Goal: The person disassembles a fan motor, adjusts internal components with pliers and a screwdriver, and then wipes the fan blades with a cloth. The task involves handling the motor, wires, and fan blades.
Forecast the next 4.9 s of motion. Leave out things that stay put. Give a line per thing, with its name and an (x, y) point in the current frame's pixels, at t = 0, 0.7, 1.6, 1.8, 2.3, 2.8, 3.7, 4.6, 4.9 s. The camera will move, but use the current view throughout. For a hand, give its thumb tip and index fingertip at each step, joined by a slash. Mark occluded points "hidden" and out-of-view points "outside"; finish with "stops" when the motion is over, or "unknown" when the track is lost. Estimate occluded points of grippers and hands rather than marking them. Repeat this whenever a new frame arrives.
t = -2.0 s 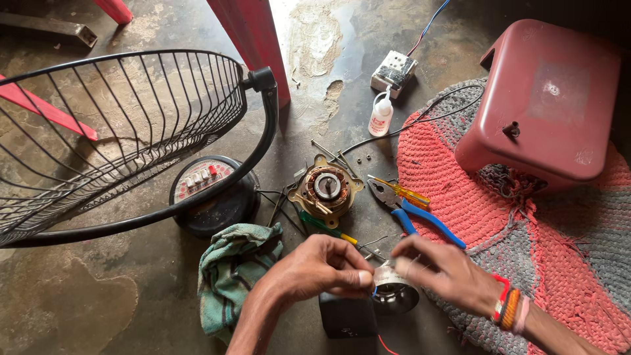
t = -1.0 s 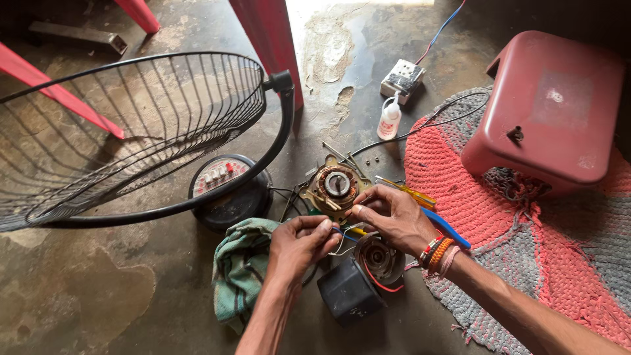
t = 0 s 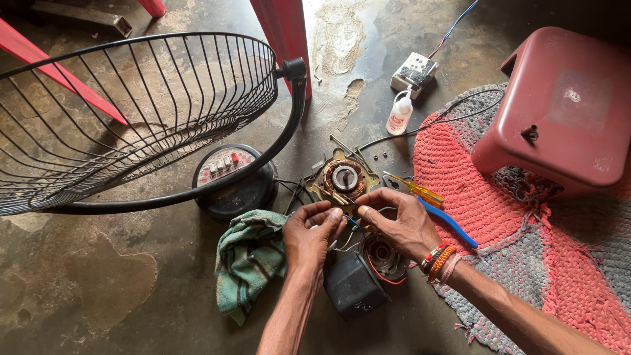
green striped cloth: (249, 260) (249, 260) (249, 260) (249, 260) (249, 260) (249, 260) (249, 260) (298, 197) (286, 212)
left hand: (338, 212)/(329, 205) (337, 199)/(340, 203) (333, 201)/(339, 205) (332, 199)/(339, 205) (340, 199)/(341, 204) (336, 201)/(340, 205) (318, 197)/(334, 206) (270, 195)/(272, 190) (251, 191)/(261, 185)
right hand: (362, 211)/(359, 204) (363, 210)/(361, 201) (364, 209)/(362, 201) (365, 208)/(363, 200) (364, 208)/(362, 199) (368, 206)/(366, 195) (370, 202)/(366, 191) (312, 171)/(290, 180) (286, 188)/(269, 182)

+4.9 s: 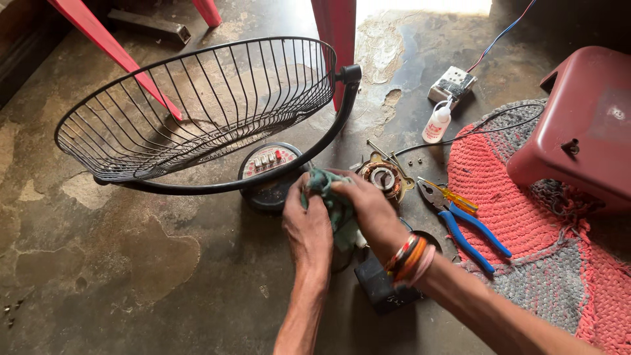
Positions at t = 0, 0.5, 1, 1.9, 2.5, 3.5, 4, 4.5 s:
green striped cloth: (330, 200) (364, 148) (373, 134) (376, 126) (383, 138) (318, 166) (260, 197) (266, 201)
black fan stand with rear wire guard: (229, 138) (229, 138) (229, 138) (229, 138) (229, 138) (240, 133) (252, 146) (282, 132)
left hand: (304, 175)/(309, 173) (374, 173)/(373, 159) (379, 140)/(353, 140) (376, 122)/(403, 137) (382, 123)/(375, 109) (253, 192)/(243, 165) (212, 193)/(218, 186) (229, 195)/(228, 193)
right hand: (337, 174)/(319, 169) (383, 134)/(386, 149) (399, 136)/(364, 138) (405, 130)/(393, 118) (398, 131)/(383, 157) (312, 164)/(323, 140) (266, 202)/(251, 186) (263, 202)/(262, 180)

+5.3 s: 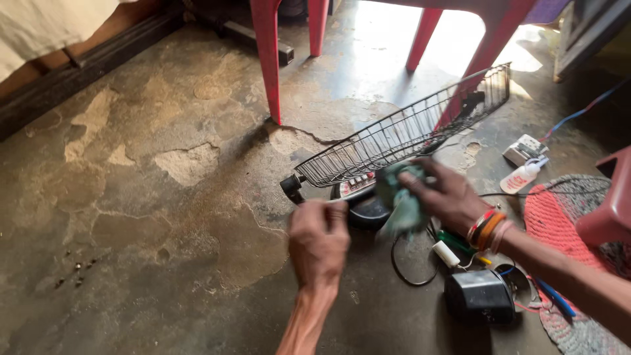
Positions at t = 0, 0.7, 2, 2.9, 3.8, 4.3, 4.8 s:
green striped cloth: (400, 195) (311, 277) outside outside (306, 300) (420, 291) (350, 274)
white four-blade fan propeller: hidden hidden hidden outside (242, 301) (292, 286) (281, 293)
round wire fan grille: hidden hidden hidden outside outside (128, 342) (128, 342)
left hand: (339, 209)/(331, 214) (294, 202)/(289, 205) outside outside (345, 327)/(340, 309) (352, 300)/(353, 295) (269, 320)/(248, 298)
right hand: (403, 182)/(405, 170) (308, 261)/(309, 228) outside outside (289, 288)/(280, 257) (404, 275)/(394, 247) (351, 264)/(363, 246)

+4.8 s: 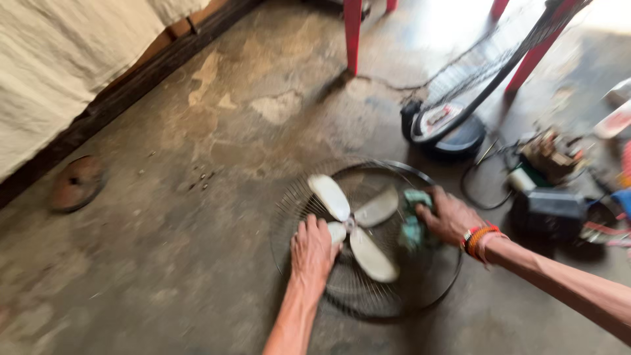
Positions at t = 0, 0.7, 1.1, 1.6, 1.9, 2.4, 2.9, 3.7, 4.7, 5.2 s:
green striped cloth: (414, 217) (436, 187) (441, 207) (434, 199) (385, 212) (388, 216) (441, 210) (382, 208) (390, 214) (454, 199)
white four-blade fan propeller: (350, 225) (357, 178) (358, 170) (377, 197) (378, 201) (379, 203) (379, 202) (377, 218) (379, 222) (384, 214)
left hand: (338, 247)/(321, 228) (348, 205)/(332, 191) (349, 185)/(341, 184) (381, 219)/(356, 211) (377, 230)/(361, 214) (376, 228)/(363, 215) (389, 226)/(359, 216) (386, 241)/(368, 205) (390, 241)/(370, 209) (378, 235)/(378, 203)
right hand: (416, 206)/(428, 194) (444, 180)/(450, 160) (450, 199)/(454, 178) (437, 199)/(440, 174) (405, 230)/(386, 204) (406, 215)/(383, 201) (461, 221)/(438, 199) (397, 231)/(382, 201) (408, 210)/(385, 202) (459, 191)/(452, 170)

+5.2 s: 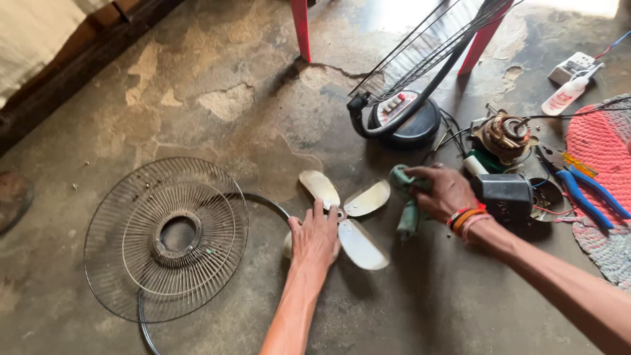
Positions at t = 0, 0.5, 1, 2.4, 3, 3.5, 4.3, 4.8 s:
green striped cloth: (407, 195) (353, 195) (327, 206) (340, 188) (349, 173) (364, 180) (361, 184) (382, 203)
white four-blade fan propeller: (339, 215) (333, 218) (333, 238) (366, 226) (361, 224) (366, 235) (357, 229) (362, 232)
left hand: (335, 237)/(333, 204) (324, 212)/(321, 226) (321, 237)/(324, 246) (362, 234)/(358, 226) (362, 233)/(356, 214) (370, 244)/(358, 226) (353, 234)/(361, 227) (355, 237)/(359, 222)
right hand: (411, 187)/(404, 166) (368, 205)/(354, 173) (345, 215)/(325, 200) (351, 195)/(340, 182) (357, 163)/(359, 149) (369, 180)/(372, 163) (372, 183)/(375, 165) (390, 206)/(390, 185)

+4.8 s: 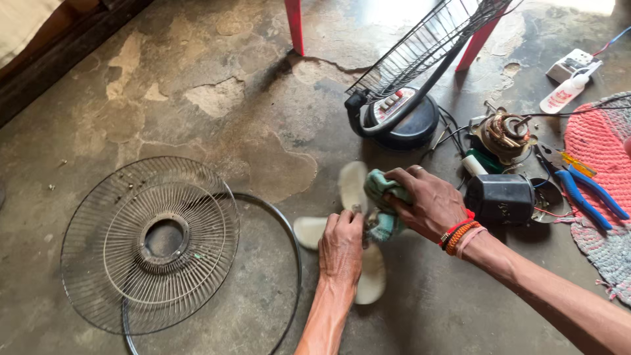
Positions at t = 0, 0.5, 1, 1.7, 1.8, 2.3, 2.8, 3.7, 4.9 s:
green striped cloth: (382, 199) (374, 187) (376, 175) (385, 174) (377, 174) (362, 201) (374, 220) (411, 229) (321, 179)
left hand: (354, 234)/(357, 219) (357, 235)/(357, 224) (359, 235)/(357, 225) (359, 231)/(356, 224) (354, 228)/(356, 221) (352, 227)/(356, 219) (356, 230)/(356, 221) (357, 232)/(359, 230) (345, 236)/(349, 229)
right hand: (390, 202)/(389, 181) (373, 175)/(381, 160) (385, 175)/(386, 157) (389, 175)/(387, 154) (388, 176)/(382, 158) (385, 197)/(368, 184) (386, 238)/(381, 220) (428, 237)/(417, 201) (330, 172)/(323, 162)

